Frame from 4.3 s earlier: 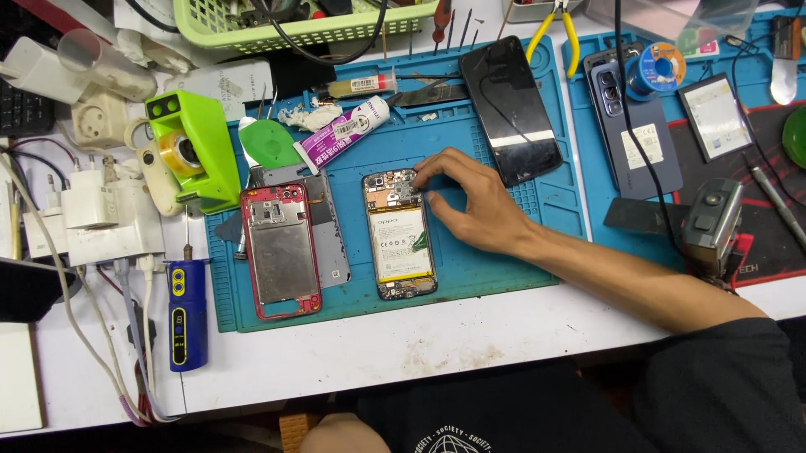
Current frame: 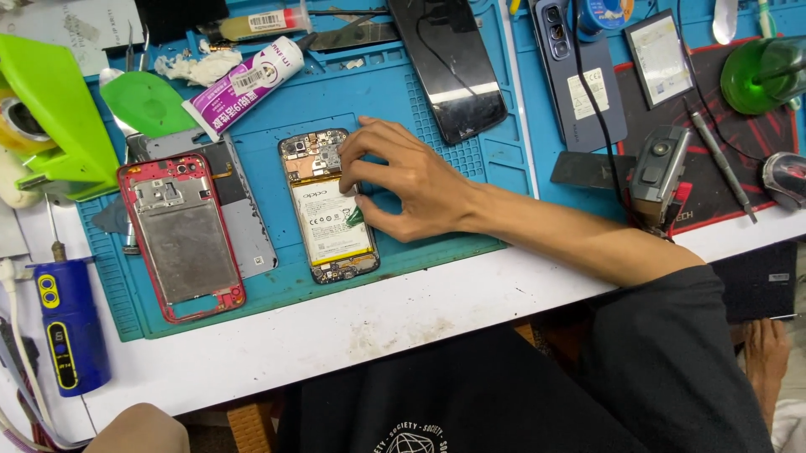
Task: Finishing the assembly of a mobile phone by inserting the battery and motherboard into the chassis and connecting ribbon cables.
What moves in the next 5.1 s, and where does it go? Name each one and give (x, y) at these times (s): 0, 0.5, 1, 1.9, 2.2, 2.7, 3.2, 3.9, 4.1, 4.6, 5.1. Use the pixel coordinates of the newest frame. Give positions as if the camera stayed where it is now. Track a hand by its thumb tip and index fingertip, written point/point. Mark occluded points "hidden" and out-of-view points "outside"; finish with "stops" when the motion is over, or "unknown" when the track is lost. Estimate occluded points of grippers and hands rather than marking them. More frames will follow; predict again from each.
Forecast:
phone chassis with black screen: (327, 206) (326, 206) (331, 196) (329, 201) (333, 187) (352, 195) (354, 196) (382, 175) (382, 174) (380, 171) (374, 171)
white phone battery with yellow edges: (330, 220) (330, 220) (338, 214) (336, 217) (338, 214) (341, 208) (345, 202) (324, 177) (311, 176) (276, 153) (281, 143)
small metal bracket: (344, 269) (344, 269) (344, 269) hidden hidden (362, 262) stops
right hand: (357, 194)/(345, 194) (364, 212)/(347, 208) (361, 189)/(354, 199) (353, 153)/(341, 108) (345, 207)/(313, 124) (364, 218)/(330, 115) (372, 218)/(325, 125) (343, 200)/(329, 147) (346, 185)/(332, 136) (368, 141)/(362, 118) (363, 160)/(366, 63)

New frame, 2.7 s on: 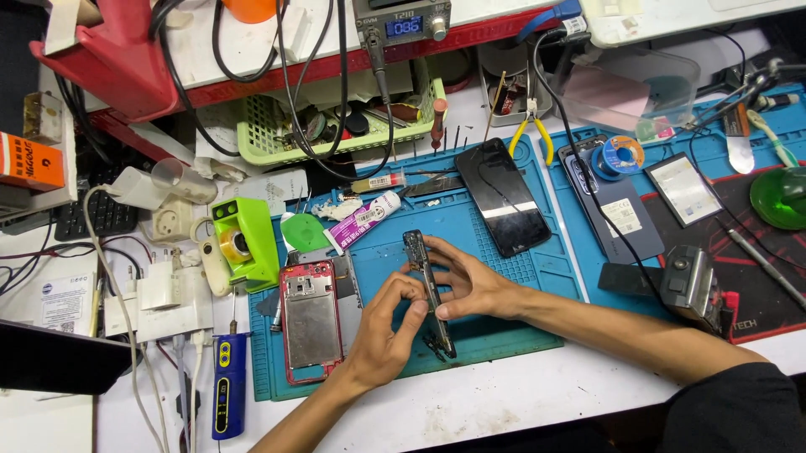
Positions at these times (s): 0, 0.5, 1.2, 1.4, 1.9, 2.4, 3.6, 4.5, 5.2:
phone chassis with black screen: (429, 294) (431, 295) (452, 281) (452, 280) (449, 276) (445, 277) (439, 279) (442, 280) (447, 281)
white phone battery with yellow edges: (420, 305) (423, 300) (408, 282) (399, 281) (377, 267) (381, 261) (387, 267) (382, 267) (371, 262)
red phone frame: (311, 321) (311, 321) (311, 321) (311, 321) (311, 321) (311, 321) (298, 325) (295, 327) (307, 329)
left hand: (423, 302)/(417, 311) (426, 300)/(421, 313) (375, 267)/(380, 285) (368, 264)/(375, 280) (345, 256)/(348, 259) (359, 257)/(360, 259) (390, 297)/(380, 246) (393, 289)/(378, 251) (433, 357)/(429, 340)
right hand: (438, 312)/(415, 237) (443, 312)/(411, 244) (424, 297)/(416, 261) (427, 287)/(418, 253) (441, 255)/(436, 238) (437, 268)/(441, 205) (424, 311)/(408, 250) (425, 306)/(414, 240) (448, 270)/(424, 238)

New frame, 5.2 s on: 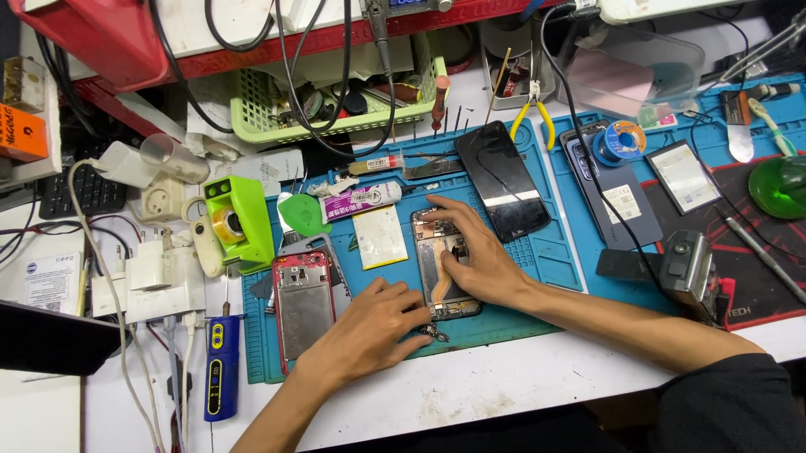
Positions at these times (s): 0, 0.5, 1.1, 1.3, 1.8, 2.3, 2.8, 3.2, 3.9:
phone chassis with black screen: (446, 264) (444, 264) (442, 264) (442, 263) (456, 263) (456, 270) (420, 278) (414, 280) (407, 275)
small metal bracket: (433, 332) (393, 299) (344, 257) stops
left hand: (430, 341)/(426, 324) (412, 320)/(410, 316) (414, 290)/(419, 275) (416, 292)/(420, 275) (434, 302)/(448, 266) (429, 289)/(425, 269) (399, 261)/(408, 258) (392, 258)/(405, 260) (382, 256)/(396, 255)
right hand: (447, 253)/(423, 220) (444, 249)/(424, 215) (424, 291)/(418, 214) (428, 290)/(419, 212) (460, 275)/(439, 200) (472, 271)/(437, 195) (455, 222)/(438, 218) (445, 234)/(436, 220) (434, 254)/(426, 211)

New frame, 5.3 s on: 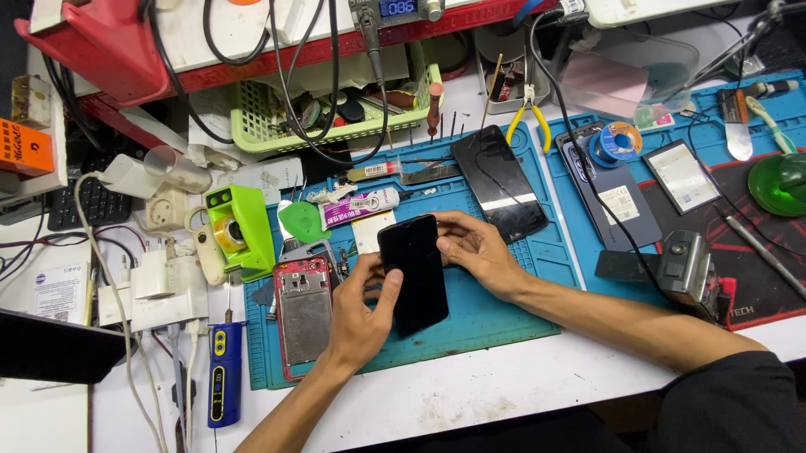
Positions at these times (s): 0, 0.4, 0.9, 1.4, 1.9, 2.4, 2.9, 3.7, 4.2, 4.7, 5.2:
phone chassis with black screen: (414, 274) (444, 276) (444, 284) (444, 290) (446, 292) (435, 263) (426, 245) (427, 245) (421, 241) (431, 250) (434, 253)
left hand: (392, 267)/(397, 265) (438, 313)/(435, 264) (390, 263)/(392, 243) (391, 261)/(393, 261) (393, 262)/(391, 266) (443, 310)/(421, 309) (395, 269)/(403, 282) (401, 270)/(407, 278) (392, 268)/(399, 278) (403, 275)/(405, 285) (409, 279)/(407, 292)
right hand: (438, 238)/(425, 215) (450, 249)/(408, 251) (440, 249)/(410, 273) (444, 251)/(414, 280) (444, 257)/(406, 282) (440, 253)/(433, 211) (467, 212)/(451, 216) (464, 209)/(452, 230) (454, 215)/(446, 232) (467, 207)/(451, 236) (471, 208)/(454, 241)

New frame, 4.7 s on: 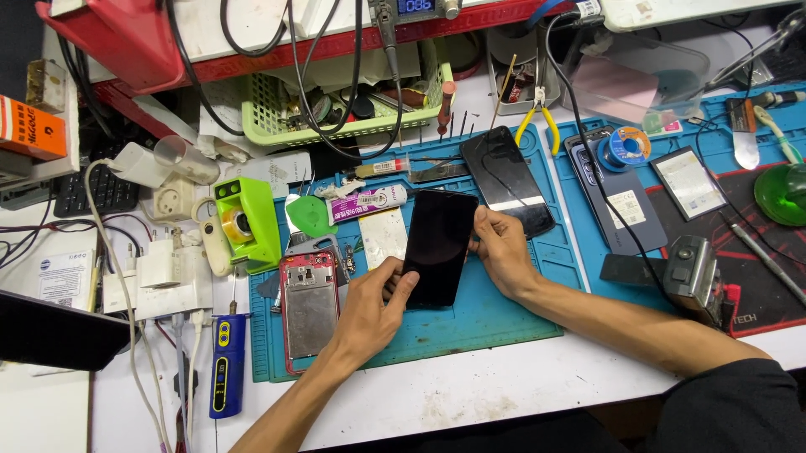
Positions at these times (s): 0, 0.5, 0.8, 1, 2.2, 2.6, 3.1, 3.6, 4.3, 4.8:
left hand: (410, 273)/(412, 283) (416, 277)/(413, 290) (408, 272)/(409, 287) (419, 279)/(415, 294) (412, 277)/(410, 292) (425, 287)/(418, 304) (430, 292)/(419, 310) (413, 281)/(406, 298) (410, 279)/(407, 296) (427, 294)/(416, 311)
right hand: (476, 208)/(458, 236) (479, 209)/(461, 241) (462, 216)/(454, 237) (473, 209)/(462, 241) (463, 216)/(459, 247) (487, 208)/(474, 251) (486, 211)/(477, 251) (466, 218)/(458, 250) (463, 222)/(454, 245) (487, 209)/(471, 258)

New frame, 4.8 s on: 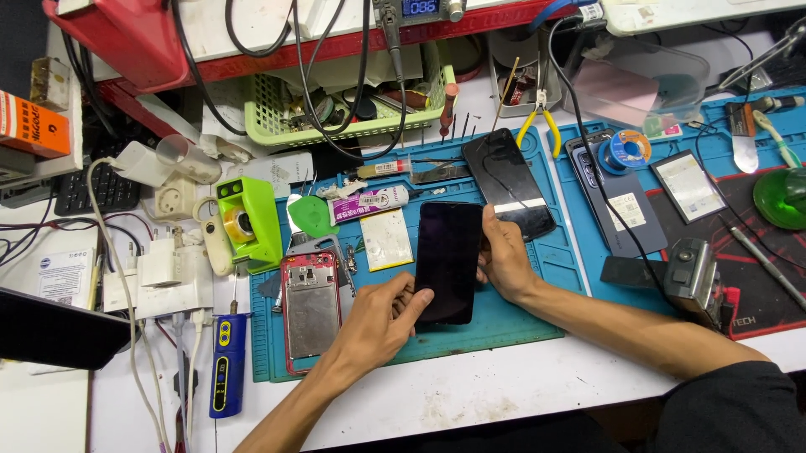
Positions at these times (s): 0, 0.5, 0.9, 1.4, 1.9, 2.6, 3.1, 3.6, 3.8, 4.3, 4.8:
phone chassis with black screen: (447, 263) (447, 263) (435, 253) (445, 263) (421, 243) (422, 233) (419, 239) (419, 239) (423, 236) stops
round green plastic pry tool: (311, 216) (311, 216) (311, 216) (311, 216) (311, 216) (311, 216) (311, 216) (319, 203) (326, 189) stops
dark flat metal pry tool: hidden hidden hidden hidden hidden hidden hidden (278, 220) (288, 231) (378, 288) (380, 289)
left hand: (428, 294)/(417, 311) (430, 294)/(417, 313) (418, 285)/(410, 304) (423, 293)/(411, 310) (405, 273)/(405, 289) (380, 251)/(382, 264) (303, 229)/(290, 228) (283, 206)/(261, 223) (273, 217)/(270, 209) (388, 261)/(394, 281) (389, 263)/(395, 280)
right hand: (488, 210)/(471, 259) (483, 211)/(471, 261) (467, 218)/(460, 254) (486, 208)/(469, 261) (452, 236)/(442, 236) (435, 257)/(422, 243) (432, 269)/(419, 254) (431, 267)/(417, 247) (435, 261)/(420, 246) (434, 262)/(420, 254) (436, 262)/(429, 259)

